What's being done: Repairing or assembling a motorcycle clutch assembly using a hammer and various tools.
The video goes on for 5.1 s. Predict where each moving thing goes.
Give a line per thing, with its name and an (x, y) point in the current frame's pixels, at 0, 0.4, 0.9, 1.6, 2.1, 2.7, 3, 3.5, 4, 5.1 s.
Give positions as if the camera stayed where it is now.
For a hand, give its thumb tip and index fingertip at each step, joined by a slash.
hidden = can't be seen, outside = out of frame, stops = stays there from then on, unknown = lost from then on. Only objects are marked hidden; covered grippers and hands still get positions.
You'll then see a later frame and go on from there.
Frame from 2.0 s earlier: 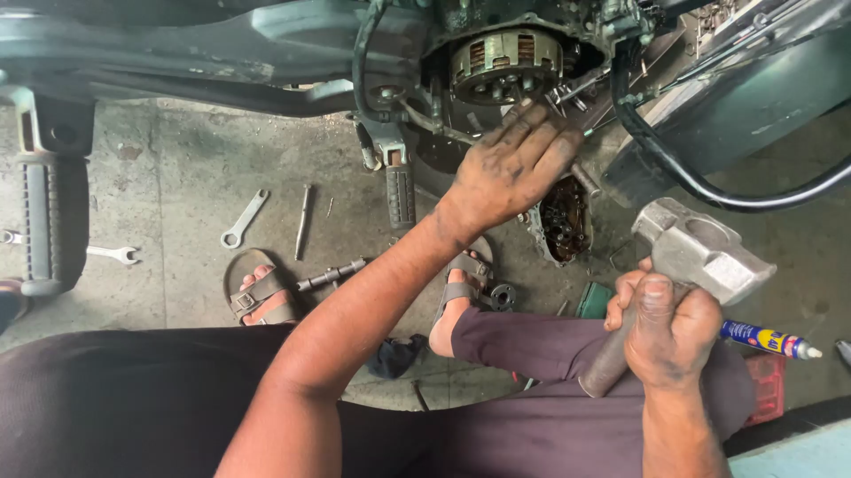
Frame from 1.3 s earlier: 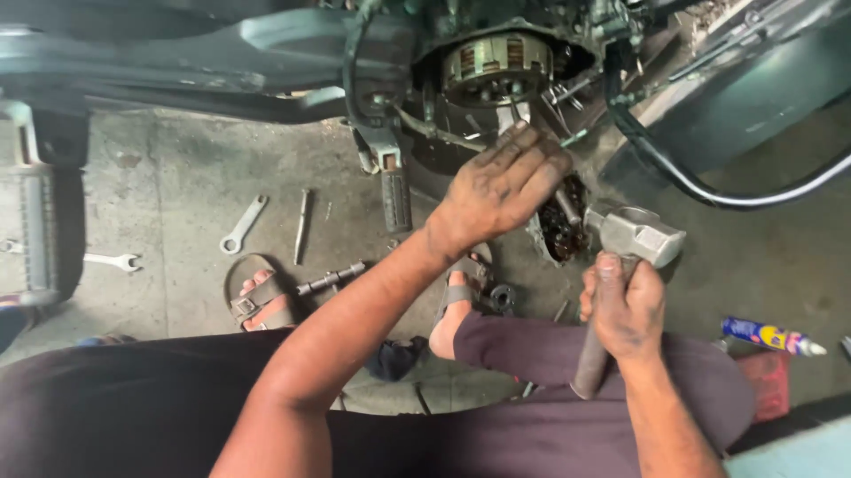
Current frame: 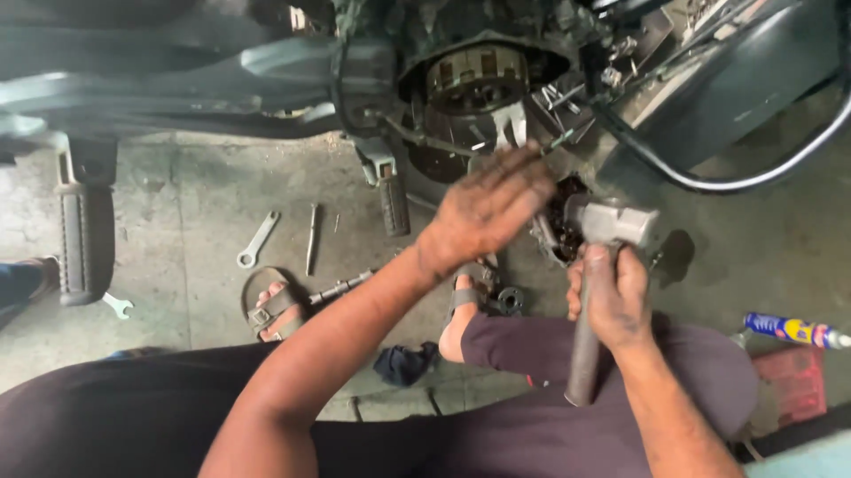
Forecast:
steel hammer: (600, 272) (587, 293) (587, 297) (650, 267) (635, 296) (618, 301) (612, 291) (617, 274) (654, 274) (712, 301)
metal flat-blade screwdriver: (532, 186) (506, 173) (505, 163) (529, 151) (521, 176) (517, 173) (525, 172) (527, 168) (557, 215) (610, 262)
left hand: (530, 196)/(546, 183) (498, 173)/(521, 155) (496, 167)/(515, 143) (506, 173)/(528, 138) (520, 175)/(525, 158) (512, 174)/(520, 155) (514, 175)/(530, 157) (521, 175)/(541, 155) (536, 236)/(574, 200) (467, 163)/(464, 132)
right hand: (593, 247)/(582, 254) (569, 281)/(573, 259) (569, 287)/(569, 259) (611, 259)/(631, 248) (612, 288)/(617, 279) (585, 303)/(599, 295) (567, 290)/(583, 274) (582, 283)/(605, 272) (601, 272)/(611, 277) (681, 283)/(676, 273)

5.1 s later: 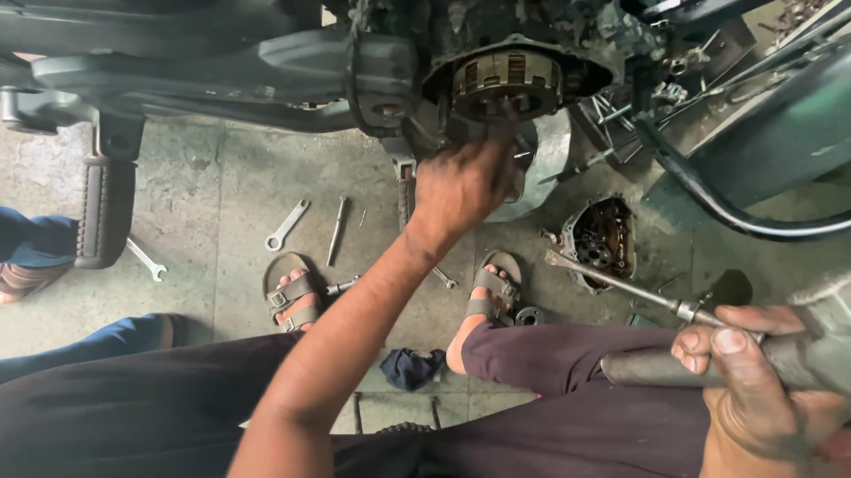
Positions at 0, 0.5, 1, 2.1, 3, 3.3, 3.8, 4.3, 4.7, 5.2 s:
steel hammer: (771, 361) (749, 345) (708, 315) (685, 255) (671, 286) (649, 289) (656, 288) (650, 293) (796, 378) (692, 303)
metal flat-blade screwdriver: (652, 297) (637, 284) (591, 276) (568, 259) (518, 184) (548, 187) (548, 175) (556, 175) (560, 173) (548, 179)
dark blue rag: (412, 368) (415, 360) (490, 233) (418, 318) stops
left hand: (505, 171)/(504, 138) (408, 364)/(417, 354) (468, 230)/(488, 213) (483, 323)/(467, 279) (514, 190)/(527, 157) (548, 184)/(556, 169) (538, 181)/(563, 161) (539, 175)/(558, 148) (546, 185)/(562, 151) (535, 176)/(550, 157)
right hand: (735, 334)/(731, 322) (716, 326)/(719, 320) (642, 312)/(640, 288) (630, 244)/(631, 231) (648, 291)/(649, 267) (629, 294)/(628, 271) (630, 302)/(631, 277) (601, 311)/(623, 285) (628, 309)/(639, 289) (644, 311)/(665, 313)

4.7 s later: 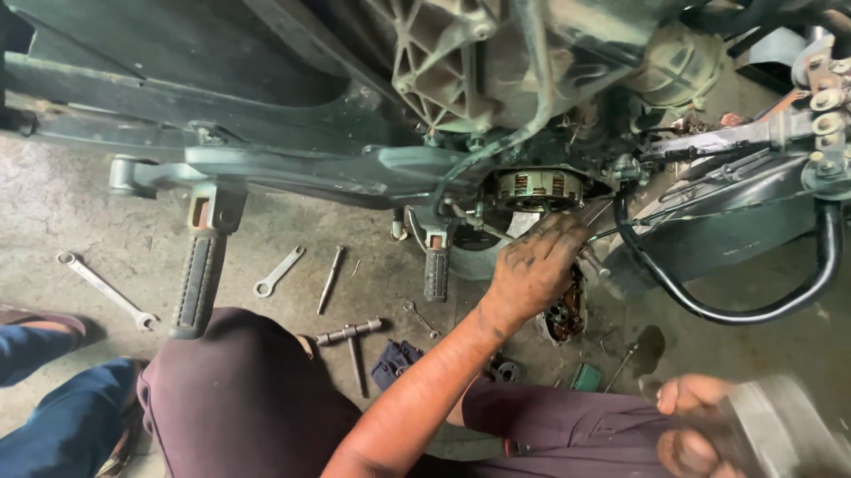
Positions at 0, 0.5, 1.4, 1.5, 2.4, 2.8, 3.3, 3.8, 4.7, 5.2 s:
steel hammer: (771, 428) (673, 359) (639, 326) (642, 341) (768, 437) (680, 348) (661, 366) (754, 473) (715, 375) (699, 385)
metal flat-blade screwdriver: (578, 246) (569, 251) (574, 246) (572, 260) (581, 241) (567, 238) (568, 244) (571, 238) (516, 221) (496, 209)
left hand: (562, 253)/(584, 229) (556, 246)/(575, 234) (567, 258)/(584, 243) (569, 278)/(586, 263) (553, 244)/(583, 229) (552, 246)/(572, 231) (555, 247)/(578, 232) (554, 245)/(580, 224) (504, 223)/(524, 182) (506, 206)/(511, 171)
right hand: (635, 366)/(646, 350) (637, 364)/(648, 365) (609, 340)/(638, 354) (611, 343)/(633, 337) (702, 441)/(705, 405) (639, 348)/(641, 355) (633, 367)/(634, 384) (667, 421)/(658, 403) (723, 382)/(675, 364) (693, 409)/(651, 384)

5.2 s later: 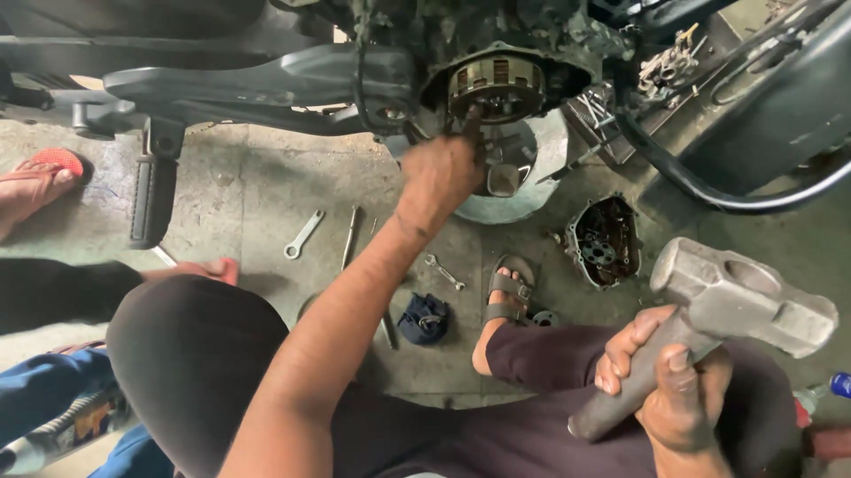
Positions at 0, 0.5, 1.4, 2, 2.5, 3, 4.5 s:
steel hammer: (698, 329) (646, 298) (679, 330) outside (730, 366) (672, 339) (696, 309)
metal flat-blade screwdriver: (465, 157) (504, 180) (524, 214) (518, 218) (532, 194) (526, 180) (541, 203)
left hand: (476, 152)/(474, 111) (500, 186)/(491, 128) (543, 226)/(516, 202) (518, 227)/(508, 208) (520, 212)/(519, 191) (508, 193)/(511, 180) (513, 213)/(550, 192)
right hand: (680, 357)/(642, 334) (651, 316)/(608, 312) (695, 346)/(630, 328) outside (693, 352)/(671, 339) (667, 358)/(633, 333) (651, 293)/(641, 292)

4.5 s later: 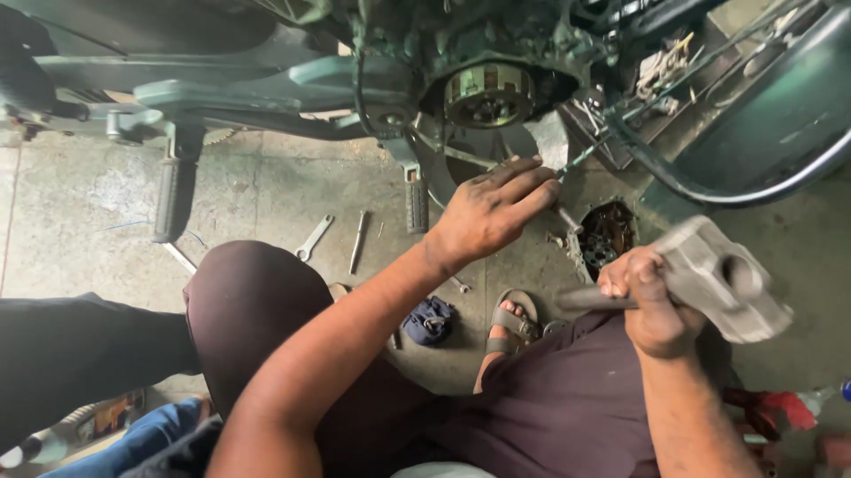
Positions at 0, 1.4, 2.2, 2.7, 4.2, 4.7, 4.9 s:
steel hammer: (691, 283) (589, 264) (586, 237) (623, 240) (624, 250) (626, 267) (613, 266)
metal flat-blade screwdriver: (545, 197) (520, 171) (521, 160) (524, 160) (527, 166) (526, 176) (523, 173)
left hand: (521, 207)/(552, 186) (509, 170)/(525, 155) (511, 170)/(521, 145) (518, 179)/(523, 148) (510, 172)/(522, 142) (515, 183)/(528, 157) (516, 182)/(527, 156)
right hand: (647, 269)/(641, 273) (607, 243)/(571, 235) (553, 254)/(569, 232) (582, 264)/(616, 252) (572, 269)/(593, 255) (598, 269)/(608, 287) (581, 272)/(594, 285)

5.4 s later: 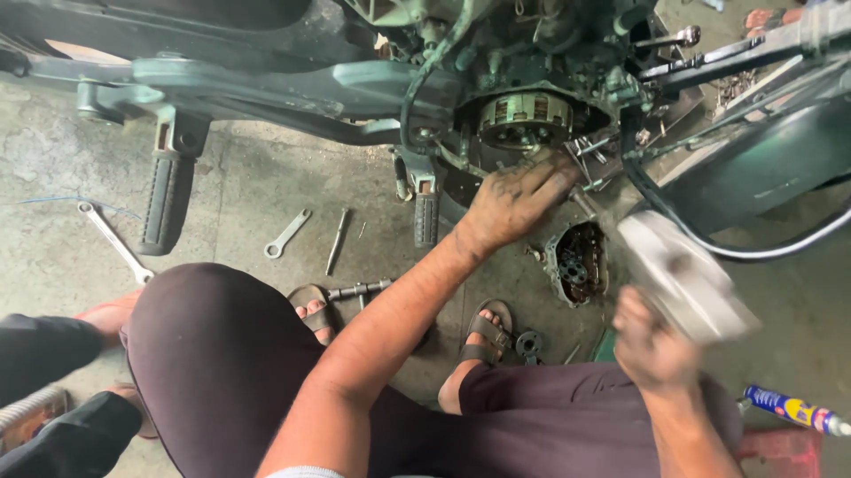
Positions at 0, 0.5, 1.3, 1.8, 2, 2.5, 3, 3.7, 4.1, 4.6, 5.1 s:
steel hammer: (672, 292) (717, 291) (666, 291) (659, 286) (670, 291) (674, 287) (684, 287) (683, 288) (672, 267) (687, 268) (691, 289)
metal flat-blade screwdriver: (565, 181) (560, 189) (506, 168) (518, 158) (547, 175) (581, 199) (588, 191) (585, 179) (596, 180) stops
left hand: (547, 191)/(574, 167) (545, 196)/(567, 174) (502, 167)/(504, 121) (530, 161)/(507, 110) (442, 162)/(466, 148) (506, 165)/(505, 156) (505, 138)/(505, 136) (532, 162)/(529, 157) (512, 161)/(507, 161) (519, 170)/(515, 168) (514, 150)/(509, 150)
right hand: (635, 298)/(641, 296) (687, 287)/(672, 299) (654, 293)/(638, 294) (649, 288)/(635, 289) (661, 293)/(643, 291) (663, 300)/(639, 285) (665, 306)/(642, 284) (649, 315)/(643, 289) (626, 281)/(652, 252) (633, 292)/(657, 291) (649, 300)/(654, 290)

